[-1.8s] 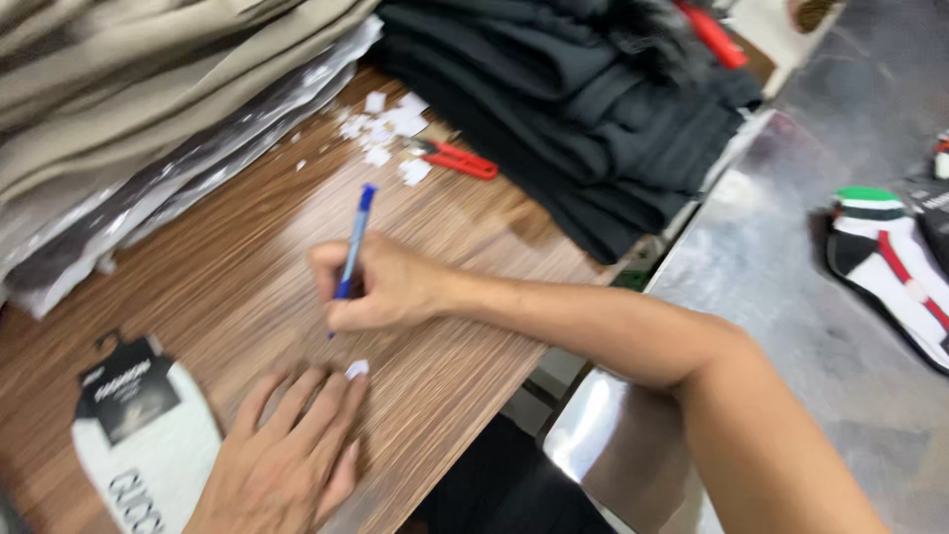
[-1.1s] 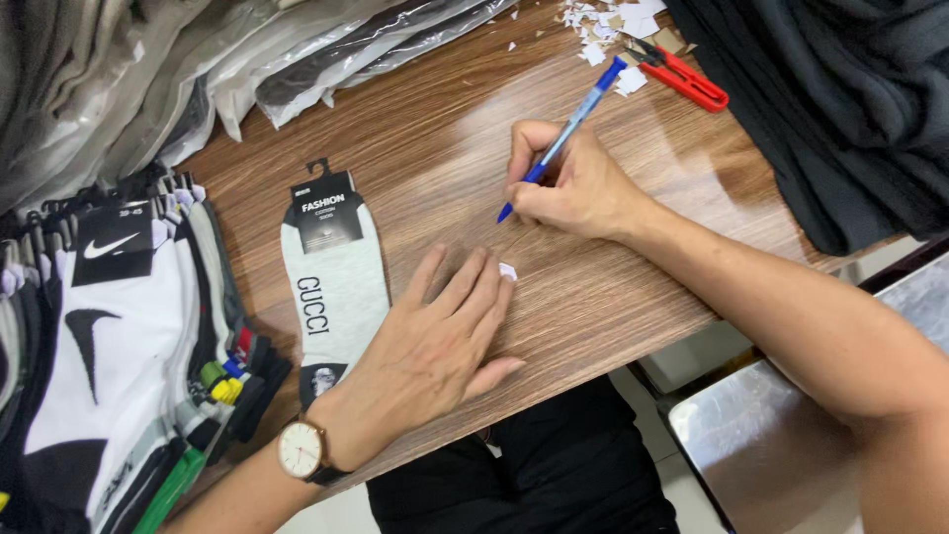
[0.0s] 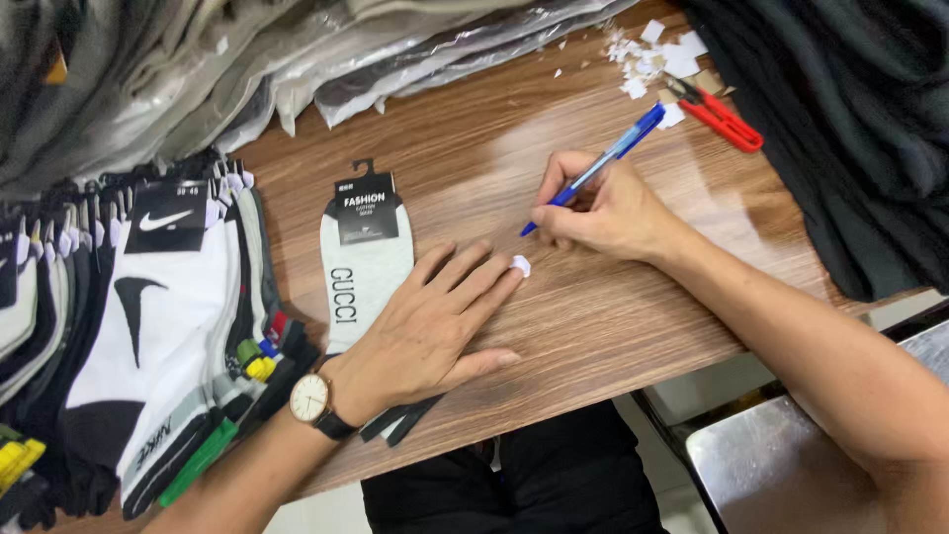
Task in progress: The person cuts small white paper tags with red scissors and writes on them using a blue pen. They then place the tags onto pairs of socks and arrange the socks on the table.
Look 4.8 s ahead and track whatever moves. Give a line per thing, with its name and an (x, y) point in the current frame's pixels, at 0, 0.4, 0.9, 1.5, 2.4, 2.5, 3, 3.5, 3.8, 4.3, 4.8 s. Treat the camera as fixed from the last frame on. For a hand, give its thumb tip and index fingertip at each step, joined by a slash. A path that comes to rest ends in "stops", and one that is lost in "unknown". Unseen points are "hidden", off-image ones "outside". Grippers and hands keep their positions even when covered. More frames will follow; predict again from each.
blue ballpoint pen: (595, 169) (590, 193) (591, 202) stops
right hand: (537, 219)/(550, 214) (535, 249)/(550, 239) (530, 252)/(546, 244) (531, 249)/(543, 245) (531, 257)/(548, 248) stops

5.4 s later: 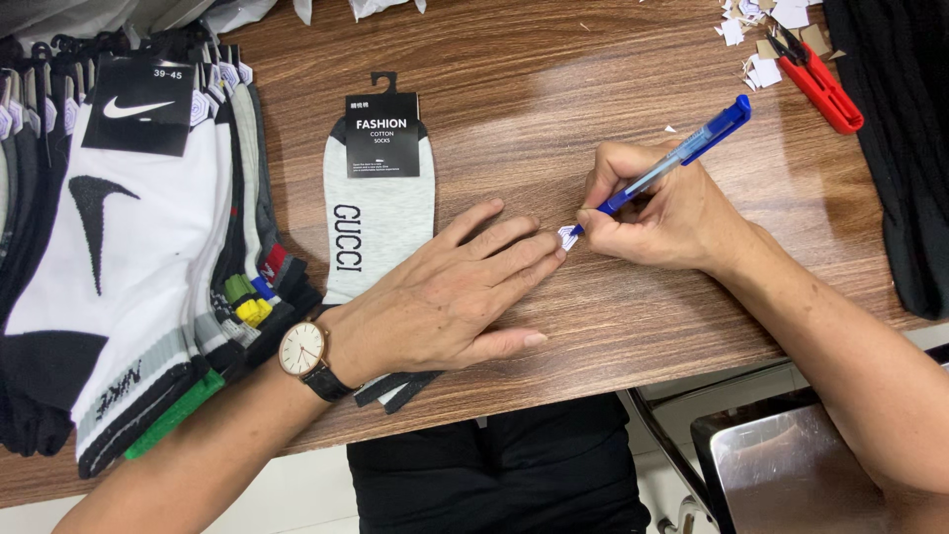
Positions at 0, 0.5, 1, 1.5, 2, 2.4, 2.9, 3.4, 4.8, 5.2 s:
right hand: (580, 225)/(603, 215) (579, 222)/(600, 214) (575, 232)/(600, 220) (581, 225)/(605, 216) (575, 227)/(601, 217) (578, 231)/(599, 222) (579, 231)/(600, 222) (581, 236)/(602, 225) (576, 242)/(598, 235) (577, 241)/(596, 233)

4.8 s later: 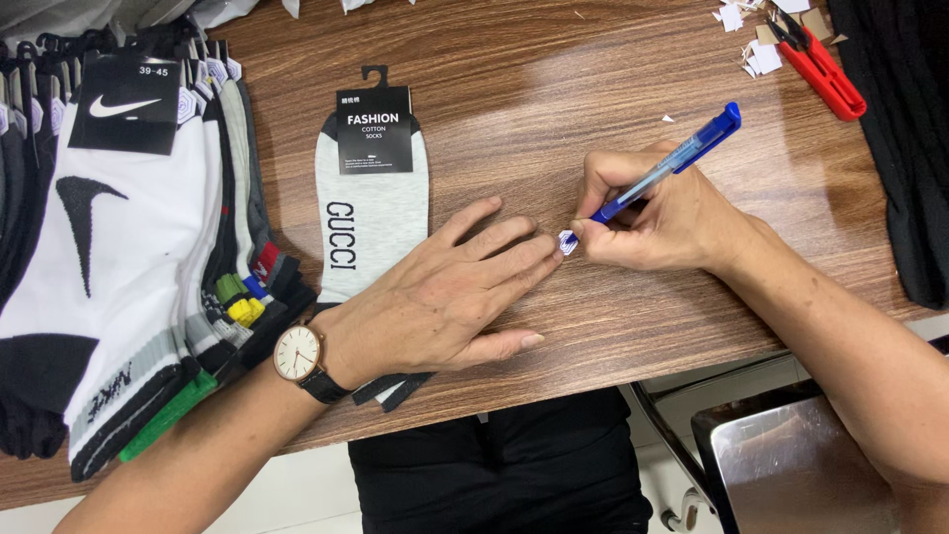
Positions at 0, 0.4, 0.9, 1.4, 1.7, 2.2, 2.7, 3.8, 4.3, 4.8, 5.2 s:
blue ballpoint pen: (655, 174) (656, 169) (657, 168) (656, 174) (655, 168) (648, 155) (632, 167) stops
small white paper tag with blue markings: (566, 242) (567, 241) (568, 240) (567, 241) (567, 240) (570, 245) (568, 251) (591, 403) (517, 193) (450, 140) (444, 136)
light grey Gucci socks: (372, 236) (372, 236) (372, 236) (372, 236) (372, 236) (372, 236) (372, 236) (414, 301) (418, 287) stops
right hand: (575, 237)/(597, 231) (576, 237)/(595, 228) (577, 235)/(600, 226) (576, 237)/(596, 231) (579, 238)/(596, 227) (642, 121)/(614, 105) (587, 258)/(575, 232) (604, 428)/(586, 394) (534, 175)/(521, 168) (466, 125)/(466, 126) (458, 117)/(456, 120)

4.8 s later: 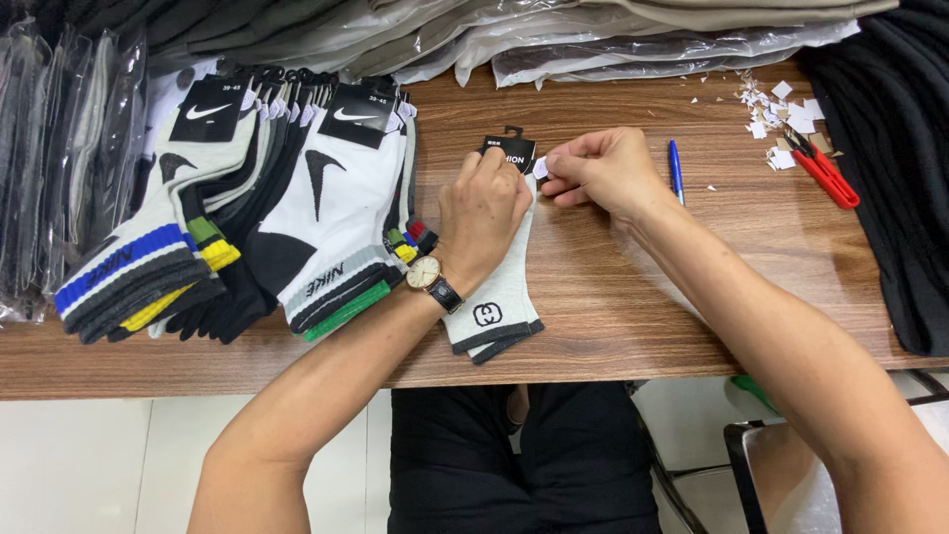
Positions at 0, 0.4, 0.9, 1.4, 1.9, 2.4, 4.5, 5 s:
light grey Gucci socks: (501, 260) (502, 259) (503, 256) (515, 227) (310, 170) (329, 184) hidden hidden
left hand: (523, 179)/(509, 188) (528, 182)/(516, 185) (532, 187)/(520, 177) (544, 207)/(512, 168) (276, 272)/(226, 212) (290, 266)/(225, 213) unknown
right hand: (553, 160)/(550, 163) (546, 156)/(543, 159) (528, 155)/(539, 133) (569, 121)/(575, 104) (364, 20)/(375, 11) (361, 89)/(378, 79) outside outside

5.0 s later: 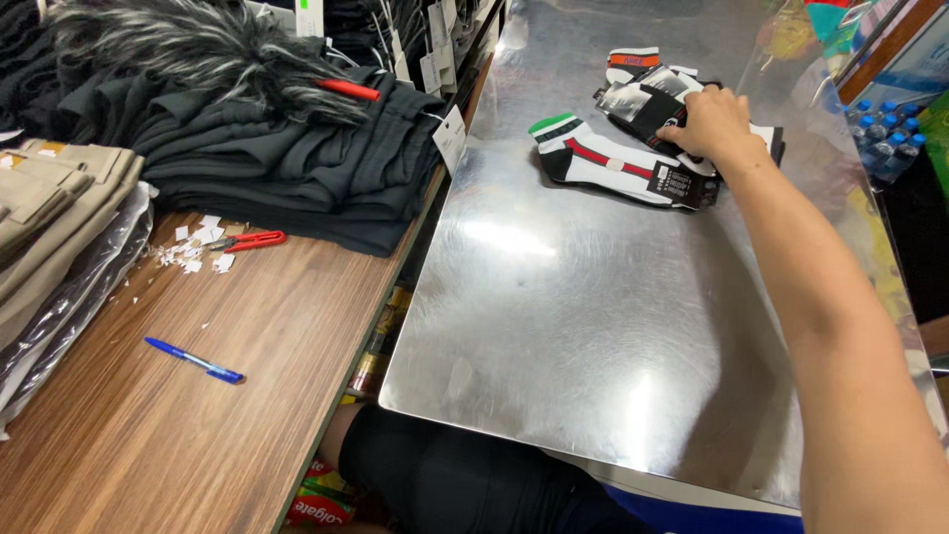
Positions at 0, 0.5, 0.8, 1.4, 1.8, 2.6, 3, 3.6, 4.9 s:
black Gucci socks with red-green stripe: (675, 122) (674, 69) (543, 94) (107, 509) (132, 494) (107, 496) stops
red thread scissors: (249, 240) (249, 240) (249, 240) (249, 240) (249, 240) (249, 240) (249, 240) (246, 221) (174, 361)
small white paper piece with brown back: hidden hidden hidden hidden hidden (196, 238) (132, 408) (108, 426) (146, 429)
right hand: (663, 131)/(689, 106) (690, 61)/(699, 43) (553, 81)/(555, 52) (150, 499)/(120, 458) (221, 247)/(212, 242) (194, 228)/(198, 228) (148, 391)/(143, 390) (248, 241)/(249, 220) (152, 408)/(165, 409)

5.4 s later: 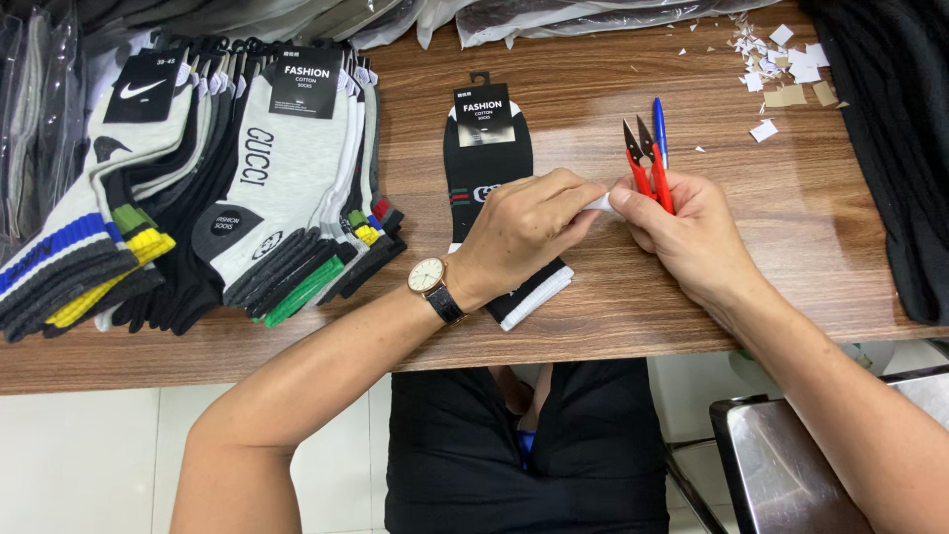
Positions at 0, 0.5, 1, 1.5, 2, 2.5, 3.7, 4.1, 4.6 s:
red thread scissors: (648, 169) (668, 205) (651, 236) (647, 245) (646, 250) (647, 253) (635, 256) (666, 197) (646, 219)
left hand: (592, 216)/(601, 191) (581, 202)/(581, 185) (577, 208)/(576, 193) (577, 211)/(579, 192) (577, 208)/(578, 190) (576, 217)/(564, 207) (575, 216)/(560, 224) (585, 206)/(594, 204) (584, 218)/(583, 209)
right hand: (617, 192)/(612, 201) (610, 216)/(620, 185) (606, 210)/(615, 197) (608, 217)/(619, 198) (612, 218)/(620, 199) (613, 219)/(624, 207) (592, 233)/(604, 208) (622, 198)/(614, 199) (603, 212)/(606, 201)

